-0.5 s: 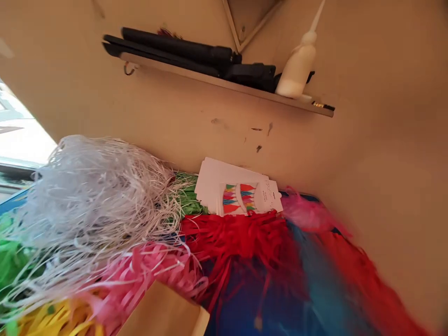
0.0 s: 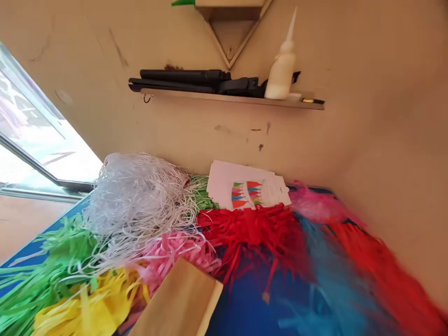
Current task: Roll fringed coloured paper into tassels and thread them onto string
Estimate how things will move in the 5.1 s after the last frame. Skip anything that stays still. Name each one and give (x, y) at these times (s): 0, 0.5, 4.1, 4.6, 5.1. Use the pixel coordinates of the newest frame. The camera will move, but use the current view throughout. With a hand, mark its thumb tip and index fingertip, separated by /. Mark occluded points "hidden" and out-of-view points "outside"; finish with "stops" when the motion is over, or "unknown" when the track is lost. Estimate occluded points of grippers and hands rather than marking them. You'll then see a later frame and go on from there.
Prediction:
orange fringed paper sheet: hidden hidden (417, 323) (413, 310) outside

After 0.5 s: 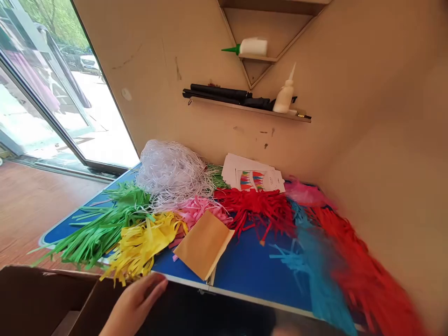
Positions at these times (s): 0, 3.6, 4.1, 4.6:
orange fringed paper sheet: hidden (357, 260) (356, 254) (384, 224)
right hand: (254, 300)/(252, 307) (363, 256)/(360, 261) (367, 255)/(368, 257) (409, 207)/(403, 206)

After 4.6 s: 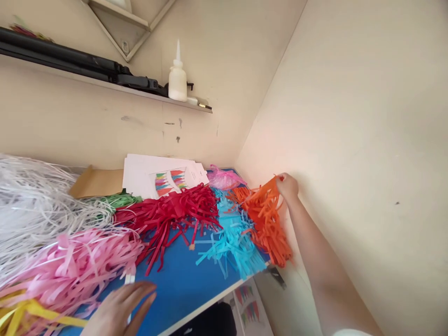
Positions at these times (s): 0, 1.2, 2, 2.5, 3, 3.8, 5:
orange fringed paper sheet: (270, 194) outside (163, 311) (157, 318) (163, 310) (161, 314) (160, 301)
right hand: (278, 178)/(276, 178) outside (180, 316)/(177, 286) (192, 310)/(176, 320) (179, 311)/(177, 317) (178, 293)/(181, 296) (178, 288)/(181, 289)

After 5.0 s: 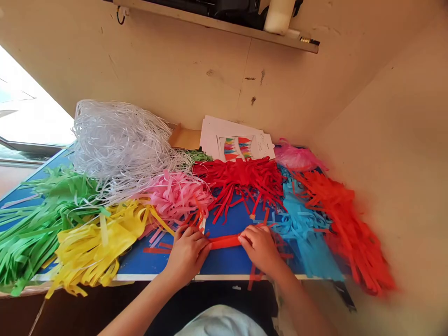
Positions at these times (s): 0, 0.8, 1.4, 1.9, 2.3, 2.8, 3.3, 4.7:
orange fringed paper sheet: (225, 242) (223, 245) (227, 242) (222, 243) (224, 247) (224, 249) (221, 244) (228, 295)
left hand: (210, 244)/(210, 250) (210, 244)/(209, 251) (210, 243)/(216, 246) (216, 247)/(218, 248) (208, 249)/(210, 253) (211, 246)/(215, 246) (216, 248)/(219, 250) (216, 304)/(229, 295)
right hand: (239, 239)/(241, 241) (236, 236)/(239, 242) (251, 227)/(250, 227) (231, 248)/(229, 247) (242, 242)/(244, 249) (240, 244)/(238, 245) (229, 246)/(227, 246) (229, 296)/(225, 310)

